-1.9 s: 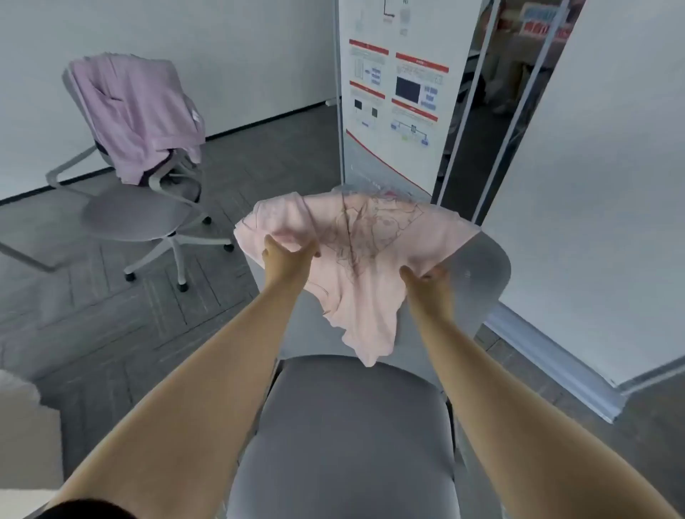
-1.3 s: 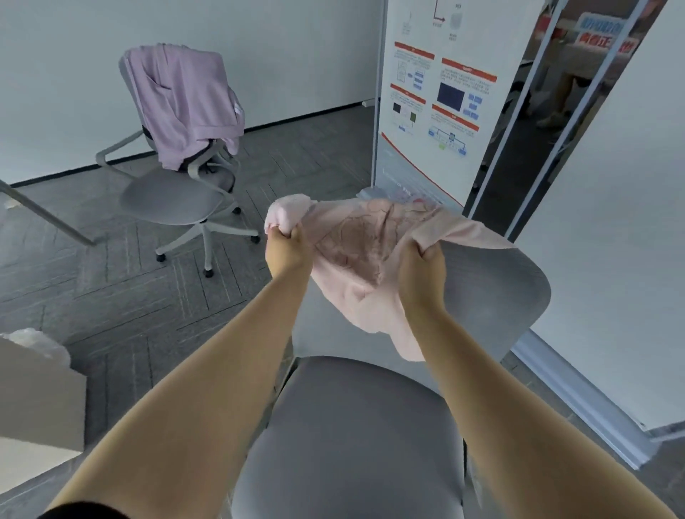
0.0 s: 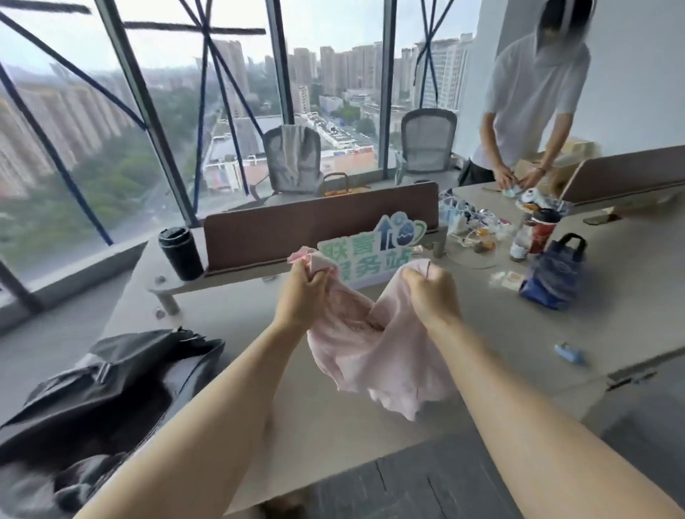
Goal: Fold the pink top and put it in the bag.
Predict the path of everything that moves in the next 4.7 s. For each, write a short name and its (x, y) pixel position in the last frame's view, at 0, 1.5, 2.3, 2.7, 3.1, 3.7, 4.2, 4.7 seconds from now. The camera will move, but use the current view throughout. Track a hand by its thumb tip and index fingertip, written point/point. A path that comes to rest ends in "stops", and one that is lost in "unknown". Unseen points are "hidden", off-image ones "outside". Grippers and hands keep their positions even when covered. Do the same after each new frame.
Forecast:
pale pink T-shirt: (375, 337) (349, 345) (352, 327) (358, 322) (354, 334) (363, 323) (366, 324) (384, 290)
left hand: (324, 269)/(324, 271) (318, 327)/(315, 321) (289, 296)/(293, 295) (317, 306)/(305, 325) (325, 303)/(312, 315) (351, 282)/(363, 271) (362, 290)/(377, 273) (362, 227)/(365, 231)
right hand: (410, 272)/(401, 279) (352, 329)/(353, 316) (376, 287)/(376, 288) (395, 257)/(401, 271) (392, 281)/(393, 288) (356, 249)/(357, 271) (367, 254)/(372, 269) (379, 199)/(383, 224)

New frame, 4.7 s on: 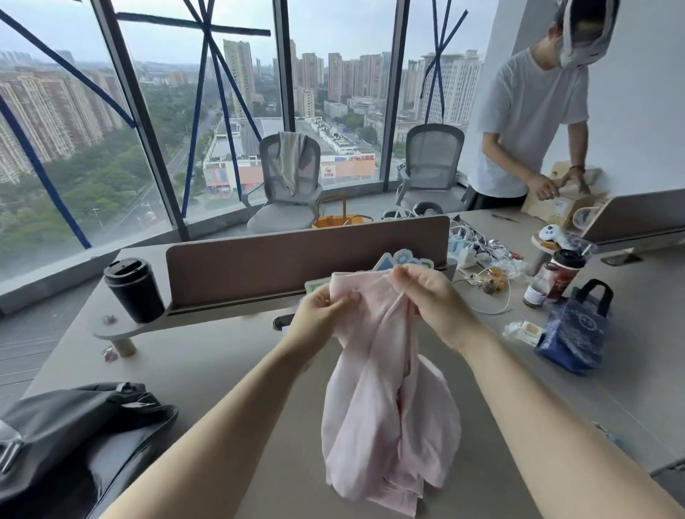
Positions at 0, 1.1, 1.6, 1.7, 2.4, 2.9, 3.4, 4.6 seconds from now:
pale pink T-shirt: (385, 396) (370, 337) (364, 339) (376, 334) (372, 366) (402, 399) (399, 401) (355, 412)
left hand: (360, 298)/(363, 300) (331, 223)/(330, 240) (327, 317)/(325, 321) (321, 312)/(314, 322) (310, 361)/(310, 367) (356, 376)/(344, 377) (348, 392)/(339, 391) (252, 398)/(239, 404)
right hand: (385, 268)/(388, 294) (368, 211)/(376, 167) (393, 193)/(386, 194) (403, 184)/(396, 185) (460, 274)/(455, 274) (469, 349)/(469, 354) (427, 368)/(420, 363) (327, 514)/(319, 488)

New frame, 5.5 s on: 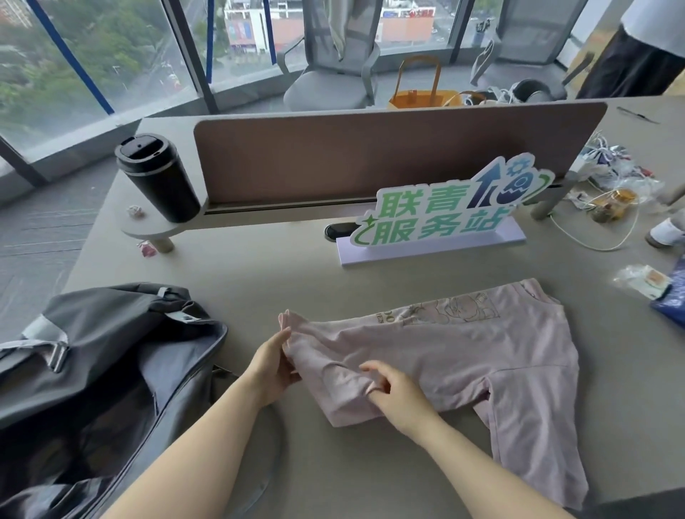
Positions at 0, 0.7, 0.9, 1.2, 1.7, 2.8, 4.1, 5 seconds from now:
pale pink T-shirt: (439, 353) (443, 348) (441, 365) (438, 369) (434, 366) (438, 362) (467, 379) (460, 376)
left hand: (298, 334)/(311, 336) (315, 391)/(317, 379) (277, 386)/(275, 399) (303, 350)/(292, 372) (292, 344)/(283, 352) (469, 392)/(448, 403) (531, 436)/(526, 427) (504, 413)/(497, 389)
right hand: (365, 388)/(358, 369) (393, 303)/(395, 322) (351, 352)/(359, 367) (329, 407)/(328, 412) (321, 414)/(318, 420) (561, 402)/(582, 393) (593, 417)/(617, 429) (595, 425)/(585, 387)

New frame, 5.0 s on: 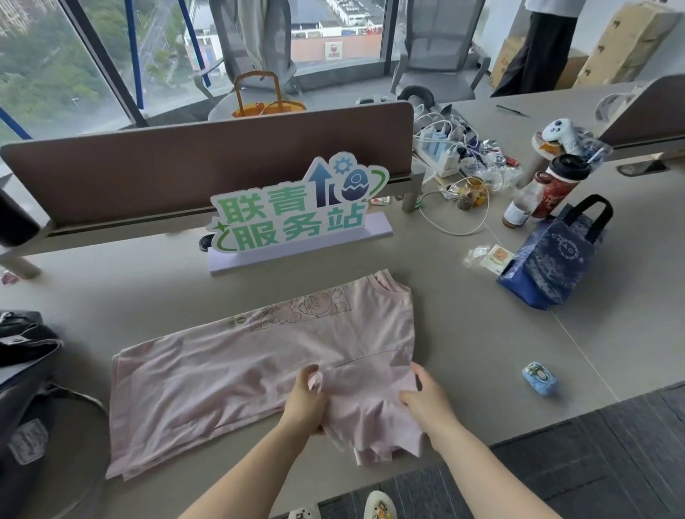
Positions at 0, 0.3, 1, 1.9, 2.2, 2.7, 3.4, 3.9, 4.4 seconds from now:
pale pink T-shirt: (284, 364) (278, 359) (274, 356) (278, 368) (277, 366) (277, 365) (266, 358) (273, 362) (281, 363)
left hand: (322, 394)/(323, 373) (302, 363)/(311, 360) (346, 382)/(347, 392) (361, 431)/(353, 435) (351, 422)/(353, 417) (349, 420)/(356, 423) (338, 349)/(327, 355) (330, 380)/(320, 377) (299, 381)/(305, 376)
right hand: (404, 394)/(408, 360) (399, 311)/(394, 304) (409, 370)/(405, 386) (433, 400)/(433, 397) (436, 405)/(423, 377) (414, 392)/(415, 396) (396, 338)/(395, 341) (404, 343)/(402, 345) (373, 343)/(366, 338)

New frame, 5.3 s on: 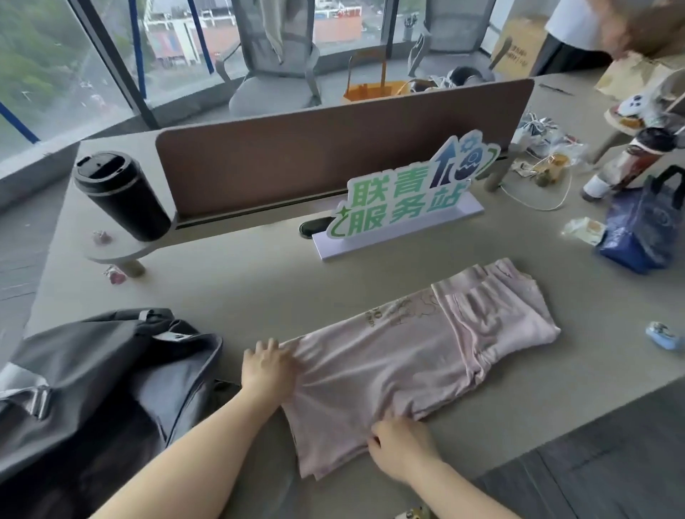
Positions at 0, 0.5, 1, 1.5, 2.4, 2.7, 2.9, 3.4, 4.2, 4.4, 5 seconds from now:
pale pink T-shirt: (407, 353) (405, 360) (411, 359) (450, 337) (444, 344) (441, 346) (441, 353) (471, 339) (472, 329) (476, 332) (370, 327)
left hand: (283, 365)/(290, 352) (294, 354)/(295, 345) (289, 349)/(296, 339) (379, 313)/(368, 306) (360, 378)/(388, 353) (342, 366)/(362, 362) (352, 371)/(350, 373) (423, 327)/(414, 328) (436, 298)/(416, 296) (451, 309)/(431, 316) (341, 317)/(328, 319)
right hand: (373, 431)/(377, 433) (353, 454)/(353, 443) (349, 446)/(344, 446) (446, 384)/(444, 390) (393, 440)/(412, 418) (415, 450)/(423, 437) (448, 433)/(458, 451) (523, 366)/(501, 360) (523, 335)/(529, 343) (513, 333)/(515, 350) (401, 302)/(401, 307)

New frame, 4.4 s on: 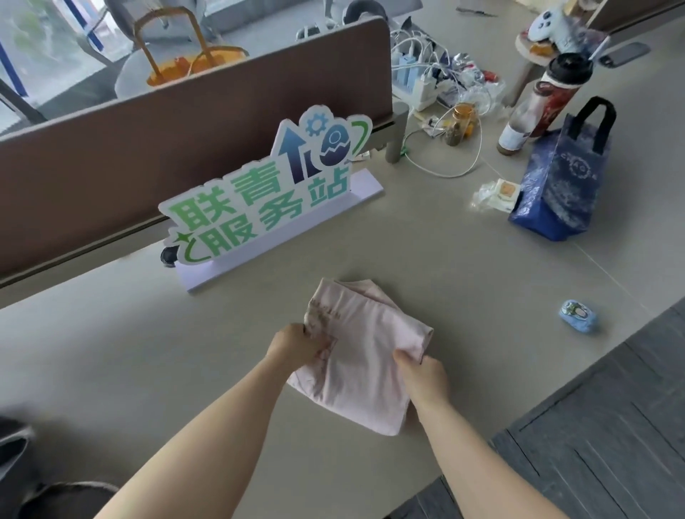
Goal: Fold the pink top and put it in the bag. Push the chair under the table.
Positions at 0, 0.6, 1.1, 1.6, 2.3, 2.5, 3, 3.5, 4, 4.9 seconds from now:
pale pink T-shirt: (361, 355) (165, 422) outside outside outside outside outside outside outside hidden
dark gray duffel bag: (16, 460) (16, 460) (16, 460) (16, 460) outside outside outside outside outside hidden
left hand: (330, 334)/(311, 344) (87, 442)/(87, 437) outside outside outside outside outside outside outside unknown
right hand: (399, 351)/(402, 371) (218, 372)/(216, 380) outside outside outside/(19, 506) outside outside outside outside unknown

